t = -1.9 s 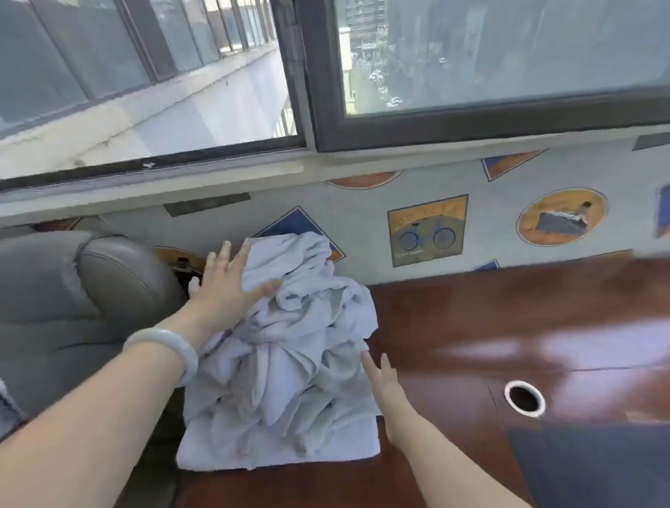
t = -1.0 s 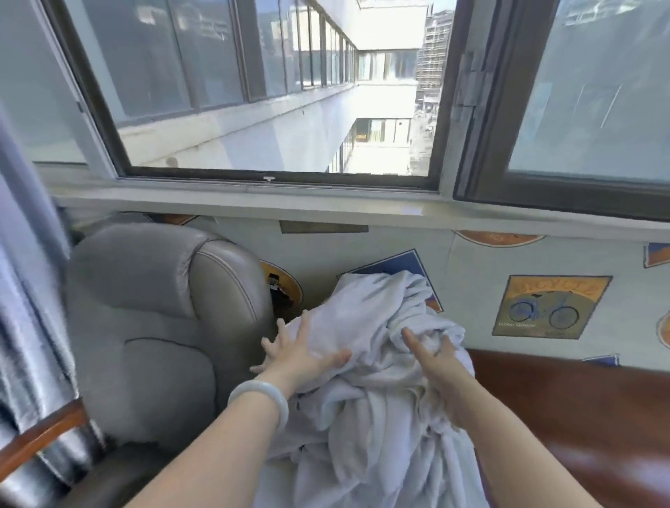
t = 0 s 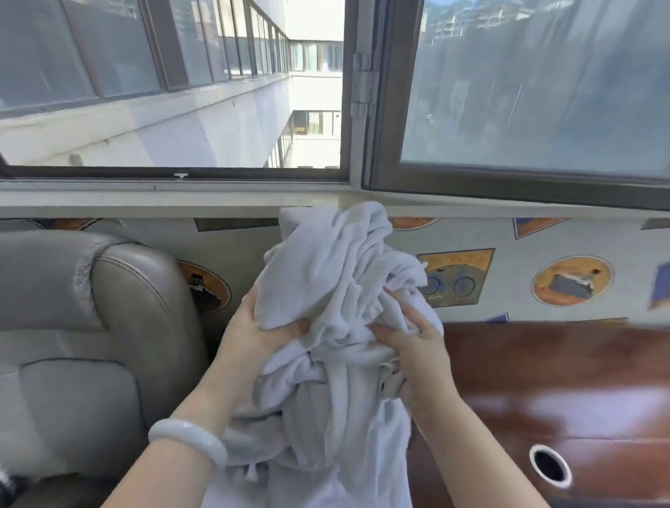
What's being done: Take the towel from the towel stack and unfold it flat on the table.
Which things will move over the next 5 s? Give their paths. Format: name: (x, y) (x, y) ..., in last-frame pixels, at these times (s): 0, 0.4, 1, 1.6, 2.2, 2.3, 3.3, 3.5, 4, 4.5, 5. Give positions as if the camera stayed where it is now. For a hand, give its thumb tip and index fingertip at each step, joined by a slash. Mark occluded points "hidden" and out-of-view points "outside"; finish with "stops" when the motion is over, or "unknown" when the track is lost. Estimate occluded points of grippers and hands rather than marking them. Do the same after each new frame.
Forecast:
pile of crumpled white towels: (335, 330) (477, 233) (482, 387) (471, 369) (471, 370) (469, 363) (458, 361) stops
left hand: (317, 326)/(286, 291) (584, 221)/(482, 136) (524, 396)/(451, 347) (513, 385)/(475, 319) (492, 431)/(440, 374) (477, 419)/(431, 360) (266, 459)/(254, 422) (252, 441)/(242, 431) (254, 423)/(240, 407) (441, 372)/(403, 328) (492, 322)/(490, 319)
right hand: (373, 329)/(378, 295) (623, 237)/(625, 185) (581, 377)/(567, 353) (497, 340)/(509, 316) (504, 424)/(533, 402) (508, 395)/(507, 417) (274, 451)/(273, 409) (269, 471)/(268, 424) (283, 425)/(292, 389) (454, 368)/(452, 325) (587, 364)/(579, 323)

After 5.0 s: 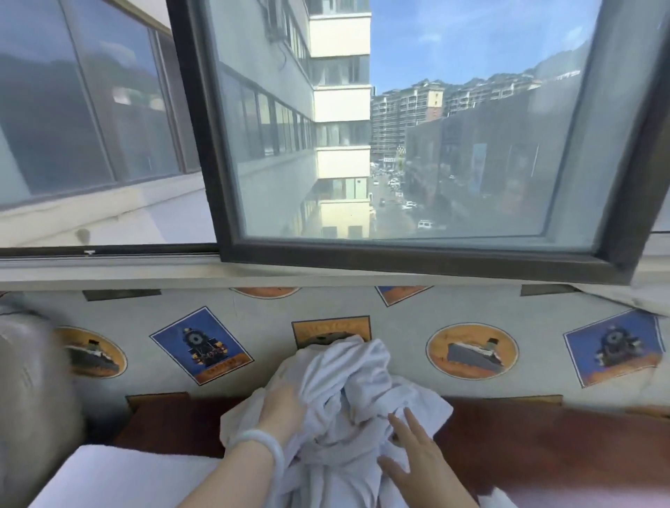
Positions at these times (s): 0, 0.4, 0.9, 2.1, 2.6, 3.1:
white embossed towel: hidden hidden (407, 399) outside outside outside
left hand: (304, 397)/(305, 394) (322, 427)/(325, 411) (435, 363)/(436, 366) outside unknown
right hand: (370, 452)/(393, 402) (397, 438)/(399, 413) (457, 352)/(422, 374) outside outside outside

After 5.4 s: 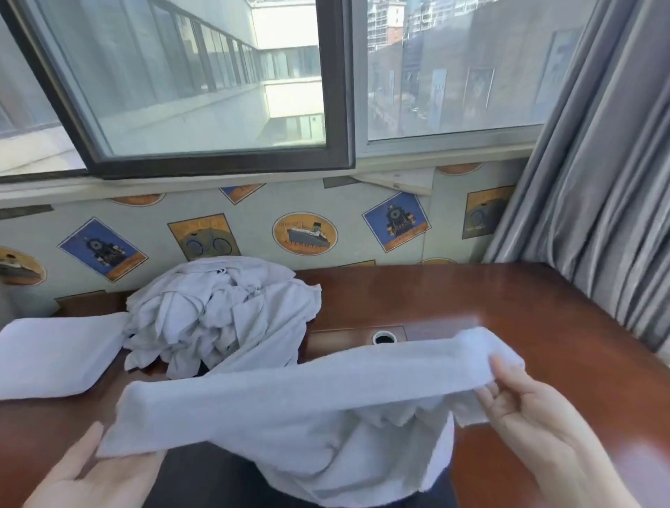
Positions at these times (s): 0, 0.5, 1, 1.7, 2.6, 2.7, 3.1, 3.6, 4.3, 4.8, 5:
white embossed towel: hidden hidden hidden (310, 369) (313, 404) (307, 410) (303, 398) (289, 386) (311, 379) (318, 361) (317, 366)

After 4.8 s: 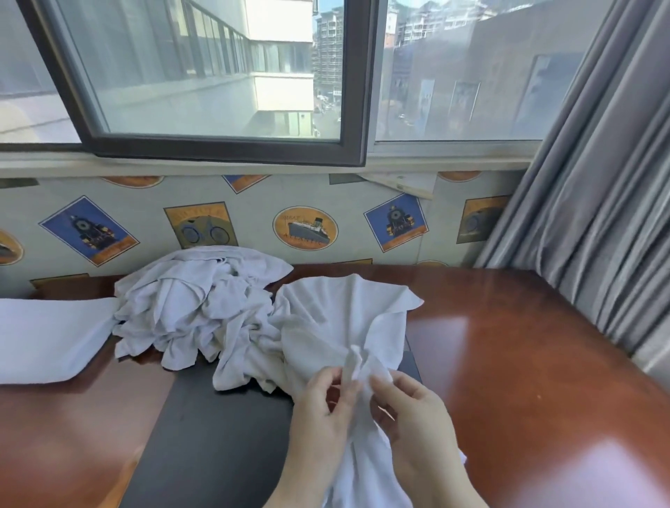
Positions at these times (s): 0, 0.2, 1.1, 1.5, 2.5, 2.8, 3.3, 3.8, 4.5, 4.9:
white embossed towel: (351, 351) (350, 356) (348, 354) (290, 223) (382, 341) (379, 337) (392, 317) (436, 109) (412, 294) (471, 148)
left hand: (360, 377)/(363, 383) (350, 381)/(347, 389) (344, 348)/(348, 336) (356, 179)/(333, 182) (395, 322)/(388, 298) (383, 334)/(382, 335) (302, 238)/(288, 249) outside (308, 234)/(307, 245) outside
right hand: (369, 385)/(359, 384) (363, 384)/(351, 385) (367, 297)/(370, 291) (350, 19)/(343, 5) (487, 190)/(489, 161) (502, 194)/(506, 160) (518, 226)/(522, 211) outside (522, 220)/(521, 214) outside

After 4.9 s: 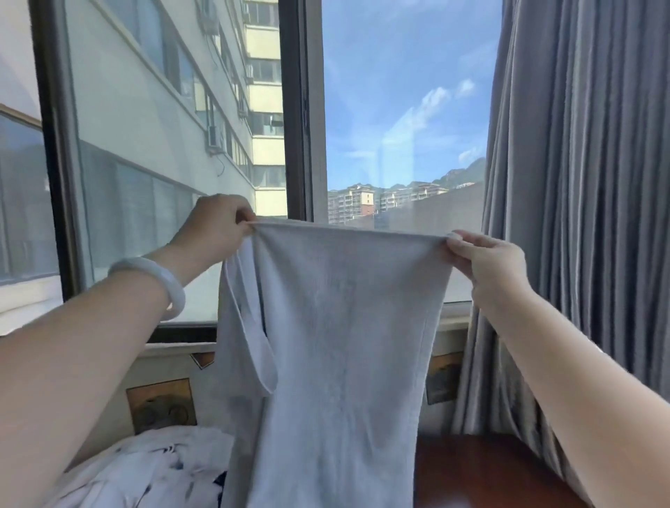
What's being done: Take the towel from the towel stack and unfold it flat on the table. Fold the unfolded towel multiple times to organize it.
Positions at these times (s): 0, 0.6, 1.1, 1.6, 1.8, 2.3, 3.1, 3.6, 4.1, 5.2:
white embossed towel: (335, 367) outside outside outside outside outside outside outside outside outside
left hand: (248, 224)/(253, 226) outside outside outside outside outside outside outside outside outside
right hand: (447, 243)/(451, 237) outside outside outside outside outside outside outside outside outside

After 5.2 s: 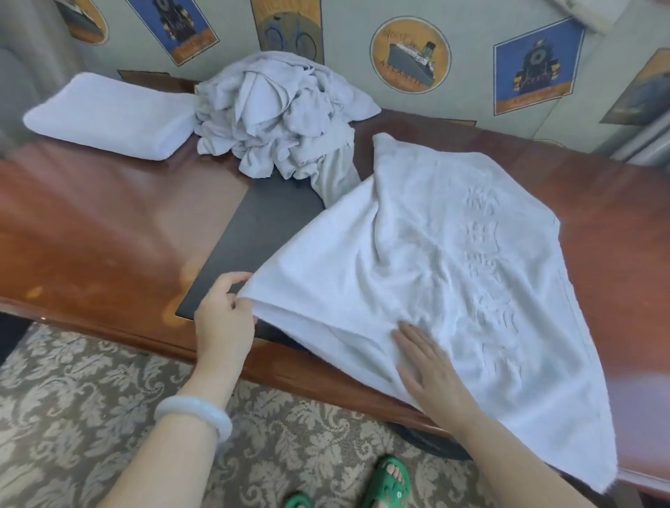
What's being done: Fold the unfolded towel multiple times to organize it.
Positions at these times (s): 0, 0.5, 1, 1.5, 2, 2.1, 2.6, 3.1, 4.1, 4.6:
white embossed towel: (440, 293) (418, 294) (414, 299) (411, 309) (414, 308) (408, 312) (409, 310) (432, 315) (420, 303) (434, 299)
left hand: (245, 294)/(254, 282) (195, 349)/(225, 328) (184, 388)/(220, 375) (256, 315)/(237, 328) (416, 368)/(416, 331) (478, 378)/(478, 339) (477, 373)/(467, 352) (315, 298)/(302, 276) (281, 281)/(281, 293) (317, 271)/(317, 271)
right hand: (396, 363)/(392, 329) (355, 389)/(344, 358) (357, 400)/(351, 373) (582, 436)/(564, 410) (566, 406)/(572, 422) (579, 405)/(578, 424) (626, 449)/(639, 465) (587, 365)/(596, 354) (430, 331)/(434, 311) (462, 345)/(464, 338)

